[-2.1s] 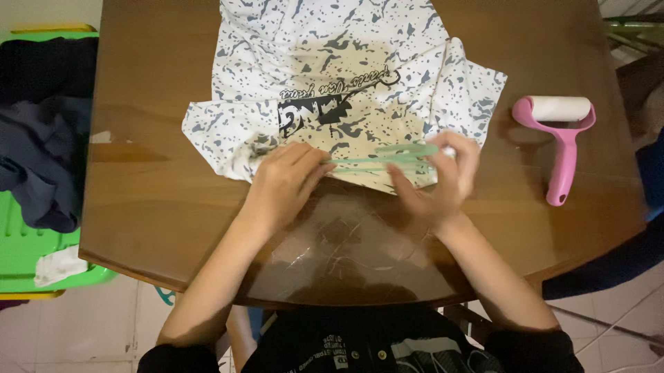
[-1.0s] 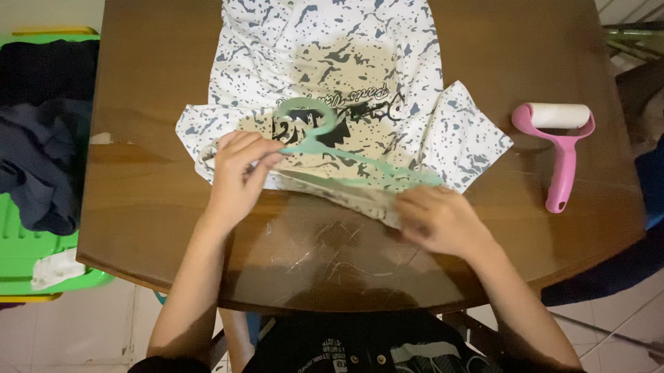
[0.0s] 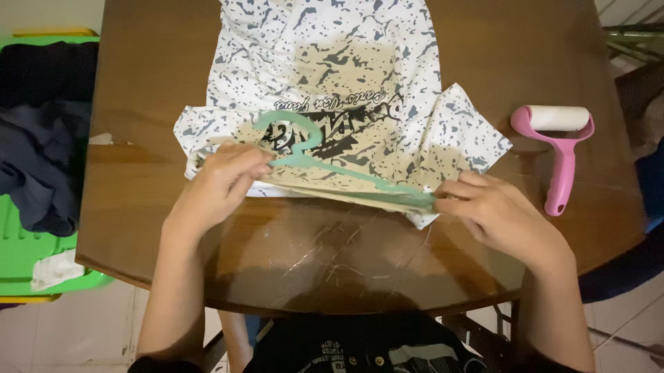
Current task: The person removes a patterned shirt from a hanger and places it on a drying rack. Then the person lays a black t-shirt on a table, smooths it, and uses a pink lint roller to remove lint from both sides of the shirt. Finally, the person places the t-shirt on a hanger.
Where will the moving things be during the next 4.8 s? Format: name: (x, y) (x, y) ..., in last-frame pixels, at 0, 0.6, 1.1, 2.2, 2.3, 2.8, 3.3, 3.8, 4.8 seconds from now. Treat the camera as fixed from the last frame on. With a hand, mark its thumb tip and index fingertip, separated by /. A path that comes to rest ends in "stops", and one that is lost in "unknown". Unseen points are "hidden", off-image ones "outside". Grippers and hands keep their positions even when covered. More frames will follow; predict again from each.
white patterned t-shirt: (330, 104) (327, 104) (326, 101) (331, 99) (332, 98) (330, 101) (332, 133) (315, 144) (320, 124)
mint green plastic hanger: (299, 160) (297, 161) (299, 171) (384, 147) (383, 147) (350, 97) (330, 123) (296, 113) (349, 86)
pink lint roller: (560, 144) (560, 144) (560, 144) (560, 144) (560, 144) (560, 144) (549, 107) (431, 19) (407, 23)
left hand: (260, 168)/(269, 159) (300, 176)/(297, 167) (324, 173)/(308, 168) (290, 187)/(278, 163) (292, 178)/(284, 168) (286, 143)/(276, 133) (261, 175)/(263, 169) (227, 173)/(231, 165) (271, 173)/(272, 167)
right hand: (458, 212)/(437, 205) (445, 204)/(417, 197) (430, 189)/(409, 174) (426, 167)/(424, 160) (425, 167)/(425, 159) (541, 169)/(598, 156) (543, 135)/(560, 119) (443, 46)/(453, 25) (378, 161)/(389, 112)

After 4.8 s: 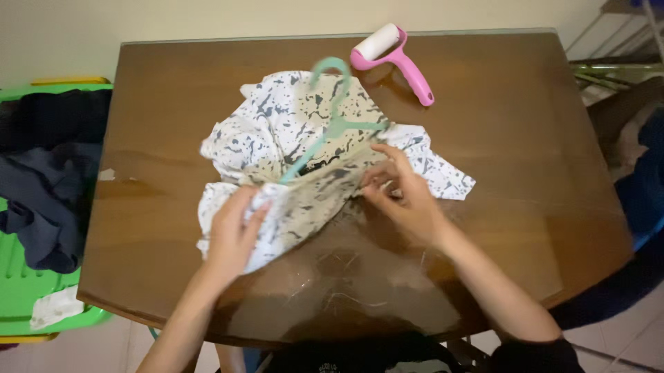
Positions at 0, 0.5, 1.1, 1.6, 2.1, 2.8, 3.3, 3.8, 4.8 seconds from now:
white patterned t-shirt: (311, 161) (345, 184) (405, 195) (483, 208) (541, 229) (640, 292) outside outside (624, 342)
mint green plastic hanger: (336, 125) (436, 192) (560, 195) (619, 236) (652, 258) outside outside outside outside
left hand: (267, 207)/(267, 201) (330, 249)/(333, 221) (336, 232)/(337, 199) (416, 226)/(415, 188) (493, 261)/(492, 219) (632, 336)/(638, 310) outside outside outside
right hand: (366, 193)/(374, 148) (442, 189)/(443, 176) (562, 211)/(570, 215) (617, 250)/(620, 256) (621, 268)/(629, 269) outside outside outside (652, 349)/outside

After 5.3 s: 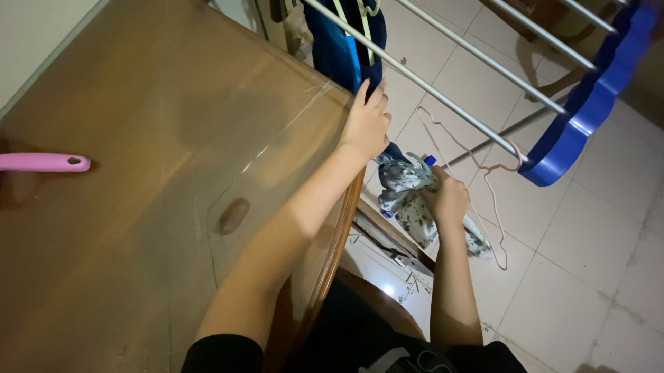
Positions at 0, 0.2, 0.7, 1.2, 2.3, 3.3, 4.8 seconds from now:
white patterned t-shirt: (413, 202) (412, 203) (414, 197) (395, 160) (389, 165) (390, 159) (332, 176)
mint green plastic hanger: (423, 173) (426, 172) (442, 165) (424, 132) (421, 81) (415, 62) (345, 70)
left hand: (385, 138)/(380, 118) (381, 130)/(372, 121) (379, 131)/(371, 123) (379, 132)/(375, 127) (378, 134)/(373, 127) (383, 138)/(380, 128) (103, 327)/(30, 302)
right hand: (422, 189)/(431, 167) (425, 189)/(435, 169) (439, 177)/(449, 170) (413, 143)/(425, 132) (417, 97)/(423, 90) (413, 77)/(421, 65) (219, 184)/(202, 157)

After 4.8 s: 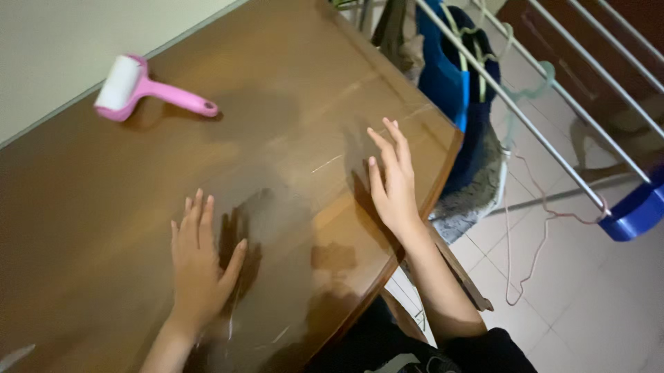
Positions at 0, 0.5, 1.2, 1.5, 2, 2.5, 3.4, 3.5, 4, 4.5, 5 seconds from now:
blue-gray shirt: hidden hidden outside outside outside outside outside (1, 342) (13, 282) outside outside
black printed t-shirt: hidden hidden outside outside outside outside outside outside outside (96, 235) (240, 145)
left hand: (243, 243)/(207, 199) (182, 284)/(134, 246) (135, 300)/(79, 274) (100, 305)/(40, 283) outside outside outside outside outside (160, 278)/(131, 220) (109, 316)/outside
right hand: (373, 160)/(370, 132) (246, 191)/(232, 152) (155, 232)/(124, 198) (130, 237)/(95, 203) (99, 274)/(55, 249) (104, 305)/(57, 288) (149, 276)/(116, 258) (150, 275)/(117, 253) (150, 202)/(130, 176) (203, 237)/(180, 162) (330, 92)/(366, 62)

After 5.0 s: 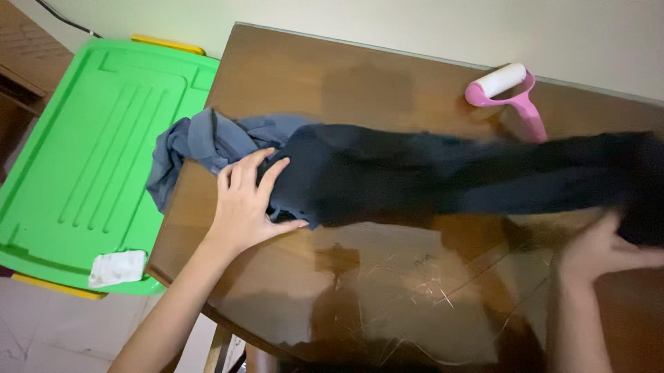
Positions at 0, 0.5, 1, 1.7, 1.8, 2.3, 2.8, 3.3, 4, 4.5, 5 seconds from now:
blue-gray shirt: (223, 143) (230, 112) (156, 129) (148, 132) stops
black printed t-shirt: (456, 174) (421, 169) (435, 176) (408, 183) (413, 185) (416, 187) (422, 198) (444, 205) (411, 212) (419, 206) (419, 188)
left hand: (303, 225)/(284, 159) (210, 128)/(193, 109) (136, 150)/(100, 127) (364, 200)/(363, 149) (368, 189)/(364, 167) (240, 112)/(244, 131) (317, 166)/(291, 147) (327, 228)/(329, 230) (315, 150)/(299, 166) (317, 169)/(306, 173) (326, 210)/(332, 189)
right hand: (603, 201)/outside (454, 201)/(472, 170) (454, 203)/(472, 173) (457, 216)/(462, 204) (468, 216)/(473, 208) (613, 205)/(622, 210) (469, 224)/(483, 203) (647, 215)/(639, 212) (578, 195)/(581, 199) (504, 243)/(518, 248) (458, 230)/(462, 217)

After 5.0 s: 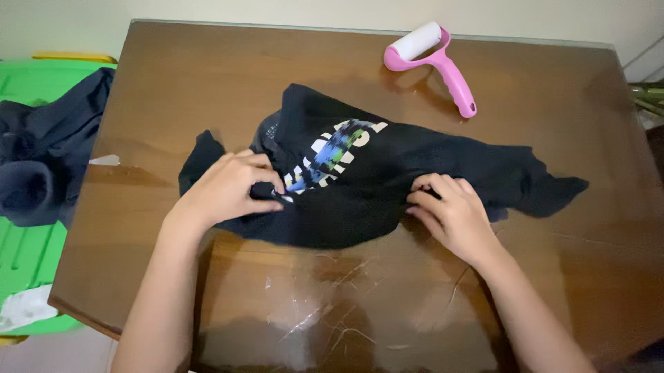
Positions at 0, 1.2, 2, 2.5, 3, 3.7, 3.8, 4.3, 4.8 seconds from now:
pink lint roller: (433, 59) (433, 59) (433, 59) (437, 66) (512, 85) (602, 155) stops
black printed t-shirt: (368, 176) (342, 178) (337, 175) (358, 182) (357, 184) (365, 183) (365, 183) (347, 155) (366, 115)
left hand: (278, 213)/(281, 190) (173, 141)/(194, 116) (187, 133)/(157, 112) (237, 151)/(246, 135) (251, 158)/(235, 145) (258, 170)/(241, 157) (261, 181)/(246, 163) (147, 138)/(133, 110) (247, 24)/outside
right hand: (412, 213)/(413, 199) (401, 249)/(408, 204) (472, 208)/(482, 187) (450, 114)/(476, 73) (529, 136)/(535, 88) (552, 190)/(585, 168) (532, 192)/(560, 167) (600, 142)/(590, 128) (549, 54)/(569, 18)

